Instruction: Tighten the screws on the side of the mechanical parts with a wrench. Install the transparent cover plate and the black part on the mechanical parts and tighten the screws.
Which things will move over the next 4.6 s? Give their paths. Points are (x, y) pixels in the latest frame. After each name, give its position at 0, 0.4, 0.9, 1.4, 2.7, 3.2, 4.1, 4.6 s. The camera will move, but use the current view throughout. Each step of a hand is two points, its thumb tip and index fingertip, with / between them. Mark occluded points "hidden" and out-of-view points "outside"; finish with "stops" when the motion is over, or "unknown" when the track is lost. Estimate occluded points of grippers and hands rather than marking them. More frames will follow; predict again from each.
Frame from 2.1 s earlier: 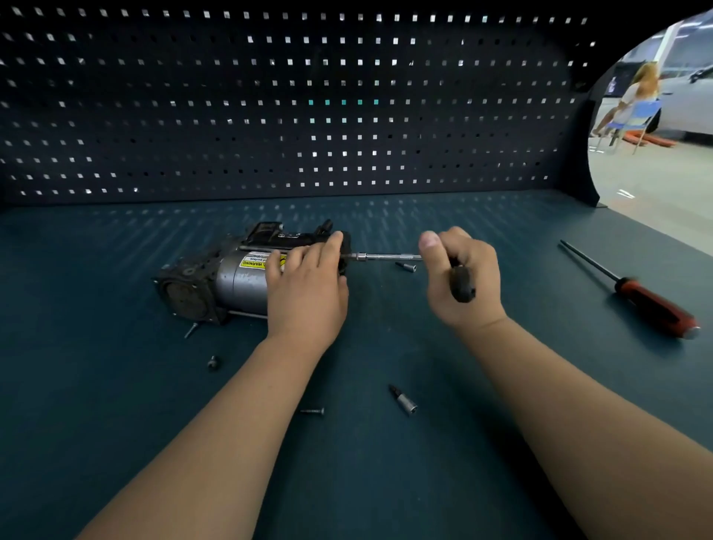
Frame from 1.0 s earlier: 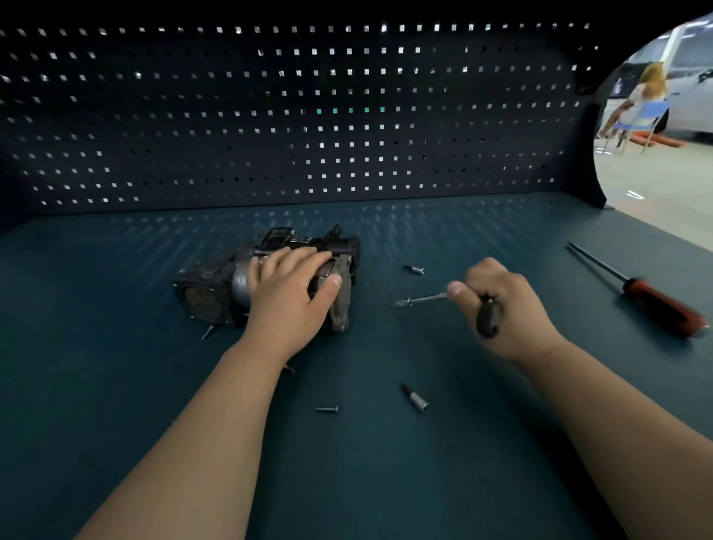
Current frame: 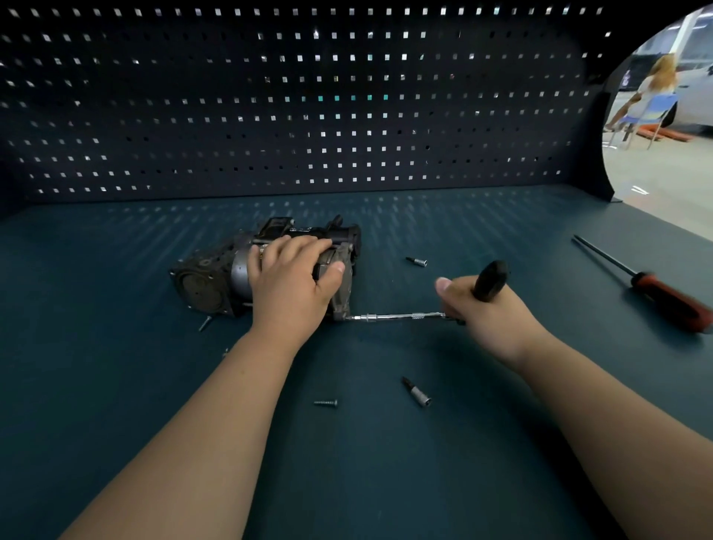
grey and black compressor assembly: (265, 271) (264, 271) (264, 269) (262, 271) (273, 273) (307, 262) (344, 267) (359, 287)
ratchet wrench with extension bar: (463, 314) (466, 303) (461, 324) (462, 323) hidden (474, 291) stops
silver socket bit: (363, 317) (363, 315) (361, 316) (362, 317) hidden (411, 284) stops
left hand: (337, 260)/(326, 239) (336, 263)/(325, 243) (334, 260)/(326, 242) (335, 259)/(327, 243) (353, 283)/(341, 254) (372, 306)/(360, 250) (317, 202)/(297, 195) (337, 329)/(311, 234)
right hand: (437, 280)/(469, 309) (434, 274)/(468, 302) (434, 272)/(459, 287) (434, 269)/(458, 280) (275, 221)/(311, 236) (309, 218)/(349, 238) (366, 191)/(380, 192) (408, 257)/(420, 216)

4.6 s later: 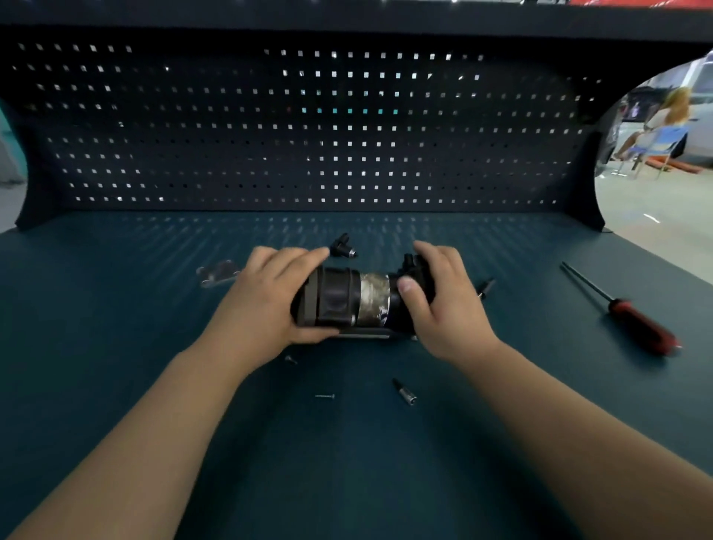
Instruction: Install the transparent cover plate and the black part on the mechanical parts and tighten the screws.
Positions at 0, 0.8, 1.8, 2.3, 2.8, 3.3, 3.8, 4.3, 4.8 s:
grey and black compressor assembly: (359, 298) (346, 288) (331, 294) (334, 296) (334, 296) (334, 296) (332, 294) (313, 296) (272, 316)
thin silver screw: hidden hidden hidden (247, 316) (211, 329) (242, 318) (281, 304) hidden hidden
short metal bolt: (291, 359) (291, 359) (291, 359) (291, 359) (291, 359) (286, 341) (282, 324) hidden hidden
left hand: (338, 332)/(320, 252) (326, 323)/(311, 241) (255, 356)/(246, 346) (243, 314)/(258, 311) (188, 303)/(188, 326) (241, 297)/(243, 313) (288, 302)/(288, 307) (212, 264)/(225, 269) (258, 246)/(258, 255)
right hand: (401, 275)/(414, 240) (368, 288)/(392, 263) (361, 314)/(364, 297) (318, 369)/(319, 377) (300, 349)/(303, 350) (269, 354)/(276, 358) (343, 254)/(340, 256) (311, 305)/(329, 302) (332, 296)/(325, 301)

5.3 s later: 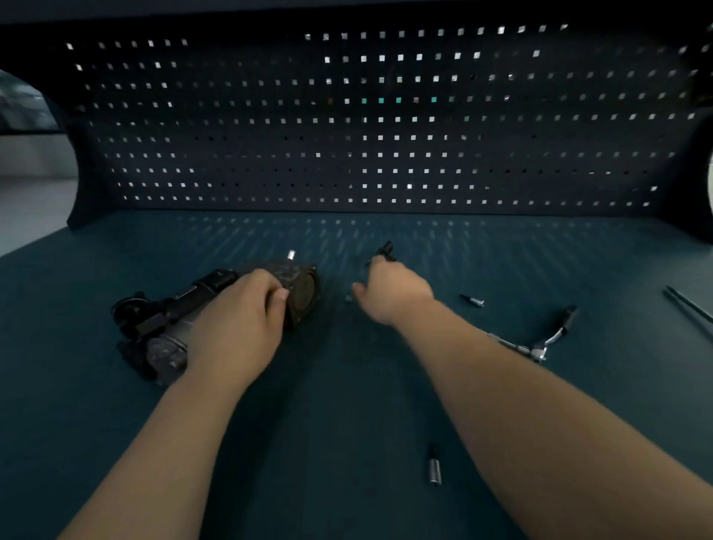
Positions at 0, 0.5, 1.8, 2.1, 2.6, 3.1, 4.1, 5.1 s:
grey and black compressor assembly: (217, 317) (216, 322) (267, 318) (353, 342) (346, 346) stops
small black plastic cap part: (384, 252) (384, 252) (384, 252) (384, 252) (382, 258) (408, 267) hidden (440, 306)
small silver screw: hidden hidden hidden hidden hidden (368, 263) hidden (411, 280)
left hand: (283, 284)/(280, 293) (323, 326)/(334, 324) (161, 291)/(161, 297) (246, 295)/(253, 303) (252, 297)/(250, 308) (257, 292)/(258, 298) (253, 287)/(253, 296) (271, 259)/(265, 274)
right hand: (355, 281)/(371, 272) (330, 299)/(326, 304) (314, 287)/(336, 252) (404, 317)/(421, 290) (372, 232)/(378, 230) (376, 243)/(378, 242) (394, 271)/(411, 272) (410, 276)/(413, 288)

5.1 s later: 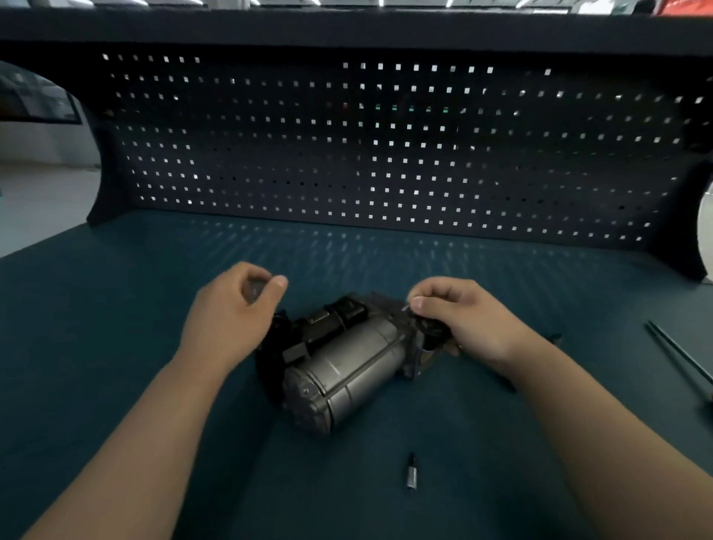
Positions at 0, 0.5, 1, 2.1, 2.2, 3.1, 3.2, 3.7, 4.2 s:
grey and black compressor assembly: (343, 359) (349, 351) (354, 369) (362, 367) (361, 368) (346, 381) (349, 379) (350, 378) (356, 375)
small black plastic cap part: (432, 331) (466, 388) (473, 391) (511, 325) (464, 316) (313, 335) (317, 334) (311, 348) (303, 361)
small silver screw: (407, 306) (443, 375) (436, 416) stops
left hand: (282, 277)/(276, 290) (291, 313)/(282, 337) (275, 331)/(258, 370) (272, 314)/(293, 341) (278, 320)/(287, 355) (288, 318)/(279, 351) (297, 321)/(284, 348) (302, 322)/(285, 349) (301, 328)/(306, 354)
right hand: (407, 301)/(408, 314) (444, 369)/(447, 381) (477, 397)/(461, 344) (486, 339)/(488, 335) (453, 334)/(469, 285) (315, 346)/(294, 318) (321, 340)/(292, 317) (301, 346)/(292, 337) (496, 344)/(494, 359)

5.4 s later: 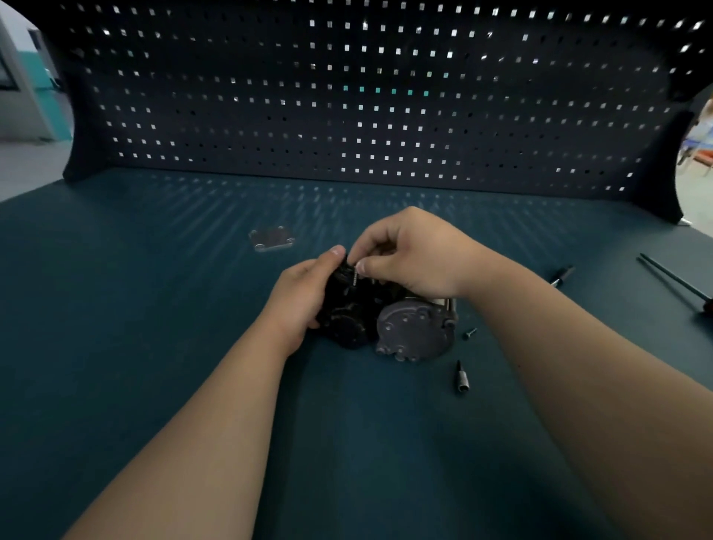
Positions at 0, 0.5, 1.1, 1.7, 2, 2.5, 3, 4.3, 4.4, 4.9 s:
grey and black compressor assembly: (388, 306) (387, 307) (390, 303) (394, 294) (396, 294) (392, 300) stops
small silver screw: (470, 333) (470, 333) (475, 319) (480, 304) (482, 296) (350, 251) (344, 255) hidden hidden hidden
left hand: (343, 246)/(354, 273) (344, 247)/(350, 273) (343, 246)/(347, 282) (341, 245)/(354, 272) (338, 242)/(354, 266) (331, 248)/(344, 277) (336, 251)/(339, 268) (333, 253)/(335, 267) (331, 254)/(333, 267) (327, 255)/(343, 262)
right hand: (353, 262)/(349, 267) (352, 268)/(354, 277) (335, 250)/(369, 276) (454, 341)/(459, 329) (487, 293)/(487, 298) (346, 236)/(342, 246) (342, 240)/(338, 251) (327, 234)/(355, 247) (321, 232)/(361, 248) (334, 235)/(352, 244)

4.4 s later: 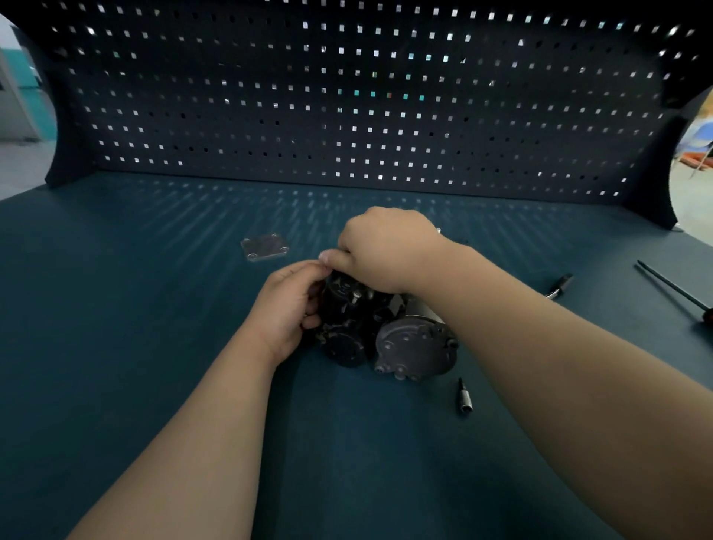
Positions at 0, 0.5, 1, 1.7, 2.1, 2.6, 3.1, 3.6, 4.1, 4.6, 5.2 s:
grey and black compressor assembly: (388, 316) (386, 314) (410, 292) stops
ratchet wrench with extension bar: (553, 294) (553, 294) (562, 315) (685, 292) (657, 316) (653, 305) (656, 308) (664, 319) (655, 320) (712, 291) outside
silver socket bit: (479, 268) (479, 268) (479, 268) (479, 268) hidden hidden hidden hidden hidden (545, 288) (495, 296)
silver socket bit: hidden hidden (478, 283) (449, 154) (485, 224) (525, 300) stops
left hand: (327, 267)/(331, 282) (323, 268)/(341, 276) (425, 256)/(425, 255) (452, 170)/(431, 178) (518, 292)/(491, 285) (468, 277)/(473, 271) (465, 280)/(459, 272) (474, 287)/(481, 286) (476, 290)/(471, 290) (565, 286)/(547, 317) (502, 301)/(527, 290)
right hand: (318, 246)/(360, 262) (330, 248)/(349, 257) (512, 297)/(520, 304) (569, 270)/(573, 285) (574, 292)/(573, 285) (568, 290)/(552, 283) (567, 293)/(550, 289) (568, 301)/(554, 301) (561, 301)/(547, 299) (559, 274)/(566, 291) (614, 260)/(618, 297)

